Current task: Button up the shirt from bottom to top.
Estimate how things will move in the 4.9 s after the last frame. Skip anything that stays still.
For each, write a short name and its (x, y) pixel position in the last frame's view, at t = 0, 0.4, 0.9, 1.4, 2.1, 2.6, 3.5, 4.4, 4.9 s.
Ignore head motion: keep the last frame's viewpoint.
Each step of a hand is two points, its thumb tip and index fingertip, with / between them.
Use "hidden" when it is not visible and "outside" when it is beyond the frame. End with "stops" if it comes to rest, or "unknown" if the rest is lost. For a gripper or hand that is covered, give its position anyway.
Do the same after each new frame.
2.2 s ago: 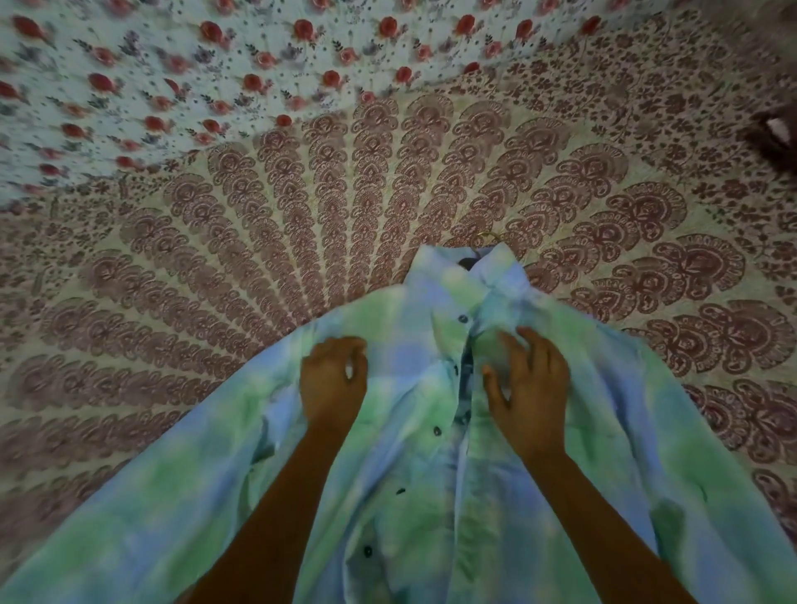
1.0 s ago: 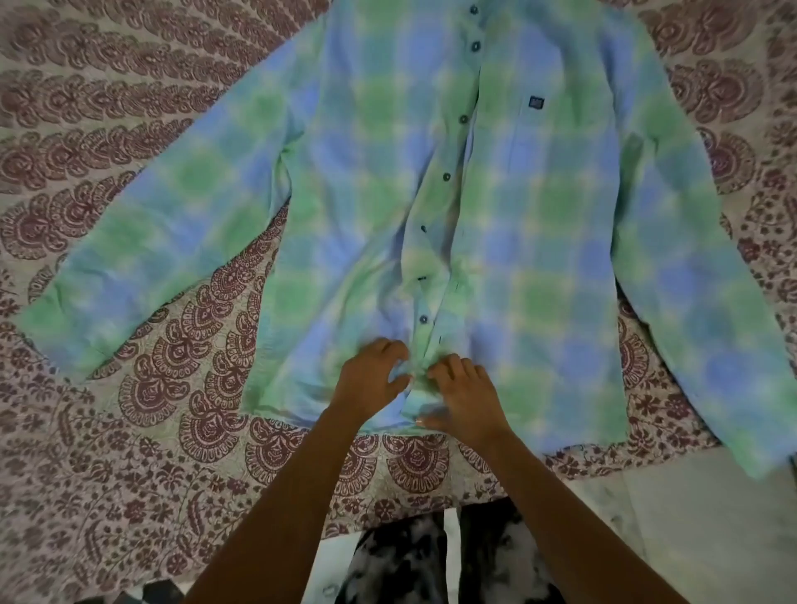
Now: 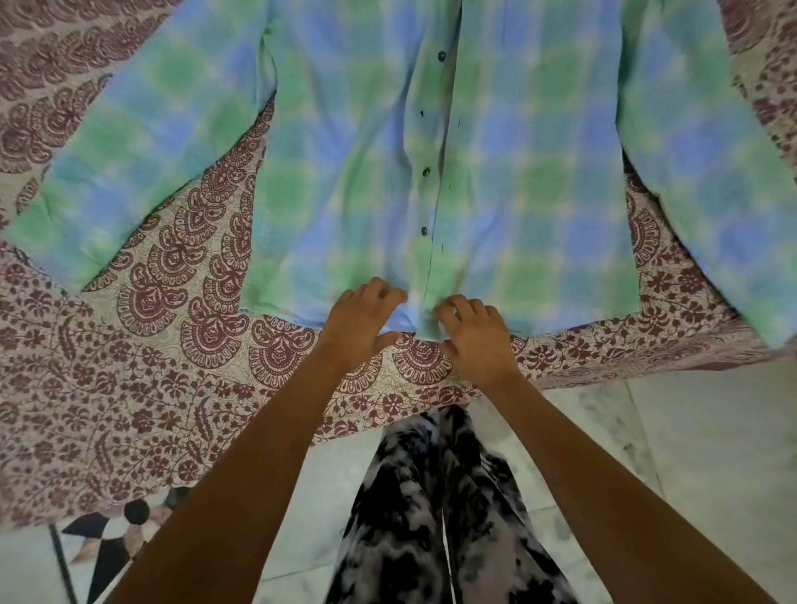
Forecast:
green and blue plaid shirt: (442, 68) (442, 65) (437, 85) (434, 84) (439, 80) (448, 79) stops
left hand: (393, 340)/(398, 303) (419, 313)/(421, 311) (405, 348)/(413, 342) (418, 255)/(422, 250) (420, 257)/(423, 261) (447, 256)/(447, 260) (435, 255)/(444, 258) (437, 252)/(441, 251) (437, 246)/(433, 244)
right hand: (443, 351)/(442, 322) (498, 310)/(488, 296) (459, 358)/(444, 335) (453, 269)/(456, 257) (466, 257)/(464, 264) (462, 265)/(457, 260) (450, 263)/(452, 259) (452, 259)/(446, 260) (462, 255)/(458, 259)

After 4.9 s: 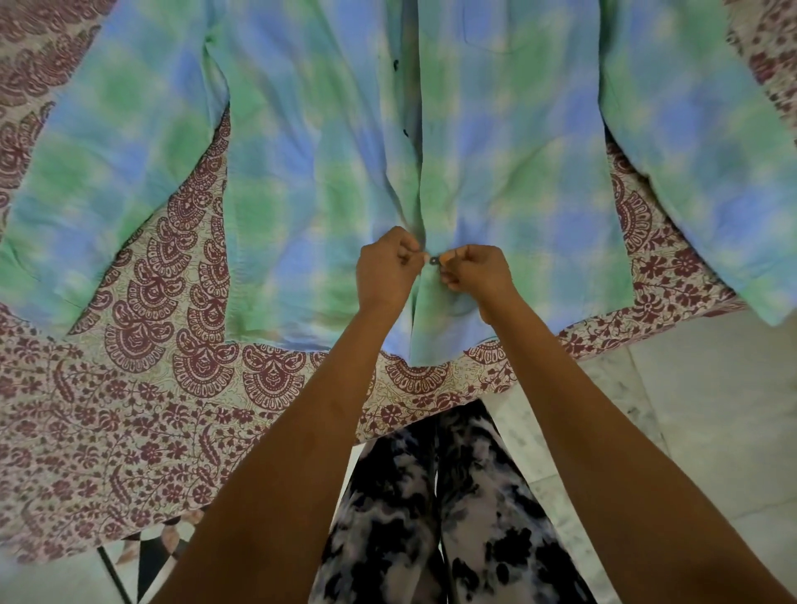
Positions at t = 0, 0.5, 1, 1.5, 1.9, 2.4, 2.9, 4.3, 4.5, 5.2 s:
green and blue plaid shirt: (411, 75) (410, 69) (413, 69) (412, 64) stops
left hand: (419, 254)/(414, 252) (396, 191)/(408, 181) (419, 201)/(423, 200) (428, 193)/(431, 192) (423, 198)/(430, 196) (426, 196)/(437, 190) (432, 183)/(430, 182) (433, 191)/(428, 189) (430, 187)/(426, 185) (415, 189)/(416, 187)
right hand: (445, 260)/(441, 266) (439, 219)/(445, 189) (451, 201)/(449, 216) (442, 200)/(441, 200) (447, 199)/(435, 207) (438, 193)/(437, 196) (437, 195)/(436, 190) (440, 191)/(436, 192) (437, 193)/(436, 192) (436, 192)/(430, 188)

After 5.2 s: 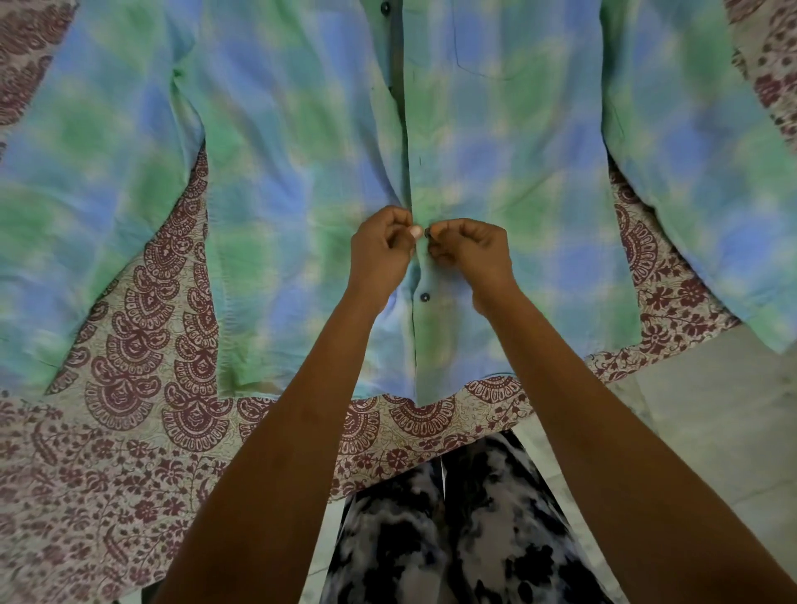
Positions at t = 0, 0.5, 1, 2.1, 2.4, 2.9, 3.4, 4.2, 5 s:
green and blue plaid shirt: (403, 100) (399, 98) (406, 99) (426, 86) (425, 81) (421, 82) (415, 82) (412, 80) (411, 74)
left hand: (413, 231)/(415, 232) (384, 198)/(395, 190) (413, 165)/(408, 161) (423, 155)/(428, 152) (423, 166)/(423, 163) (405, 145)/(412, 144) (417, 156)/(423, 147) (421, 140)/(419, 139) (418, 141)/(419, 133)
right hand: (436, 235)/(430, 235) (437, 207)/(436, 188) (439, 168)/(442, 161) (435, 165)/(431, 157) (444, 157)/(431, 152) (433, 167)/(424, 157) (429, 159)/(430, 151) (428, 151)/(427, 149) (429, 150)/(428, 147)

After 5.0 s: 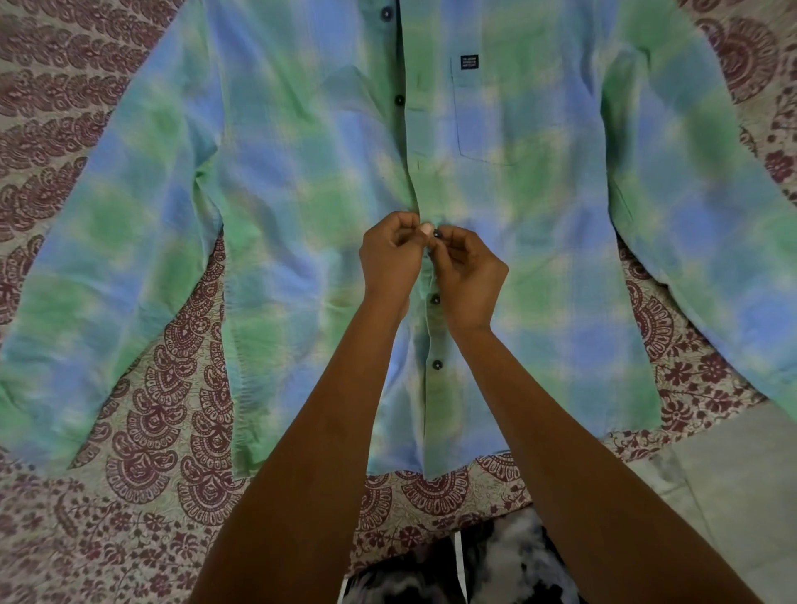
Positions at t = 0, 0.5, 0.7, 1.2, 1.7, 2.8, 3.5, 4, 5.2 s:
left hand: (425, 229)/(426, 227) (413, 229)/(413, 219) (389, 222)/(395, 216) (399, 170)/(407, 165) (396, 162)/(415, 163) (422, 157)/(429, 153) (418, 165)/(429, 159) (424, 163)/(427, 161) (416, 159)/(415, 157)
right hand: (436, 240)/(435, 235) (436, 243)/(431, 243) (448, 232)/(442, 236) (423, 182)/(433, 150) (442, 170)/(433, 162) (438, 165)/(433, 160) (442, 179)/(433, 169) (427, 165)/(434, 168) (434, 173)/(427, 178)

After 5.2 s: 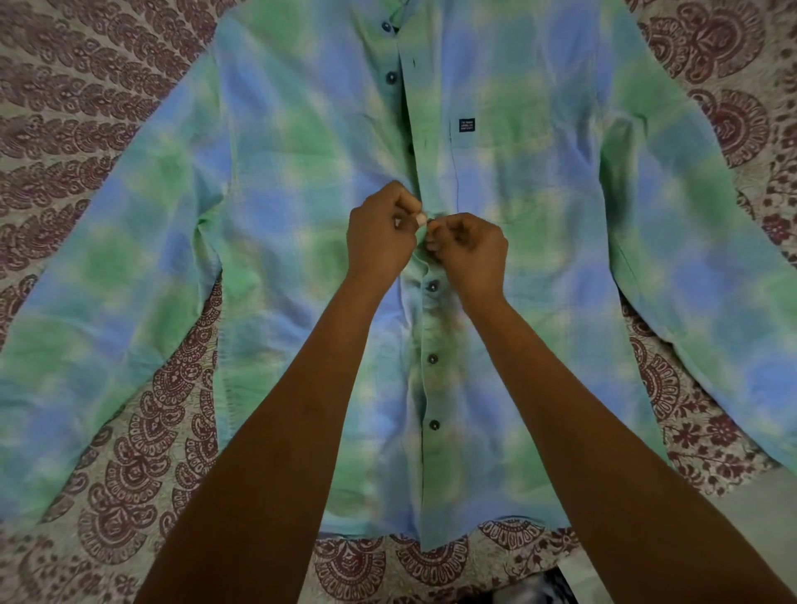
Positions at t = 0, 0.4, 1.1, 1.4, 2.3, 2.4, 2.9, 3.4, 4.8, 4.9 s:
green and blue plaid shirt: (426, 232) (423, 226) (421, 221) (418, 223) (426, 215) stops
left hand: (418, 214)/(418, 214) (407, 210)/(399, 195) (389, 156)/(399, 146) (388, 158)/(397, 151) (409, 141)/(417, 142) (414, 141)/(419, 140) (408, 140)/(420, 137) (412, 142)/(418, 144) (413, 147)/(426, 143) (426, 136)/(429, 146)
right hand: (436, 228)/(429, 233) (438, 206)/(442, 215) (406, 161)/(427, 131) (395, 188)/(421, 125) (436, 145)/(431, 141) (437, 147)/(432, 142) (438, 152)/(435, 143) (436, 150)/(431, 135) (432, 148)/(434, 126) (430, 144)/(433, 121)

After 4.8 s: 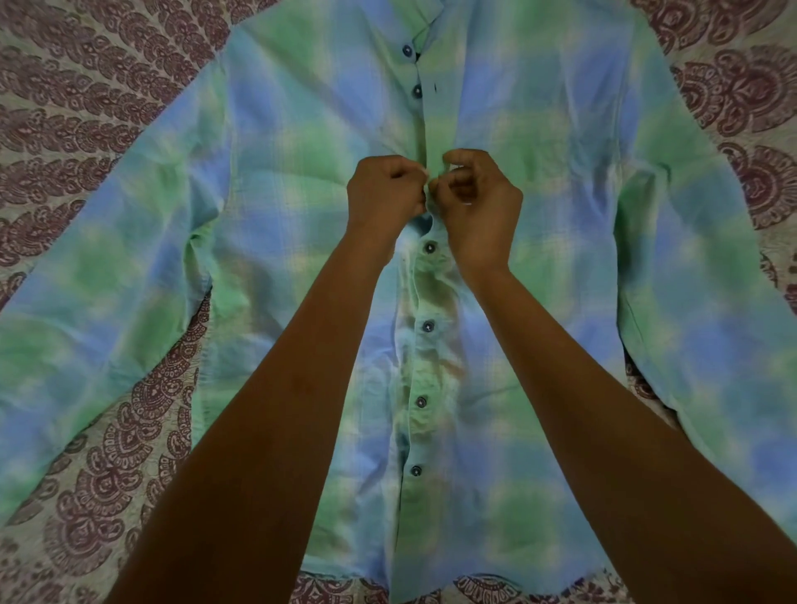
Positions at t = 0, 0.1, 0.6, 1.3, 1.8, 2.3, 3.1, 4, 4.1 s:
left hand: (419, 181)/(432, 180) (434, 171)/(436, 183) (430, 181)/(433, 184) (415, 166)/(422, 169) (416, 152)/(404, 140) (389, 105)/(404, 82) (418, 101)/(414, 106) (412, 84)/(405, 87) (419, 86)/(413, 91)
right hand: (440, 185)/(443, 162) (437, 181)/(442, 157) (444, 190)/(447, 157) (439, 177)/(434, 181) (430, 175)/(429, 178) (419, 126)/(446, 73) (457, 91)/(456, 98) (445, 97)/(441, 87) (442, 105)/(436, 91)

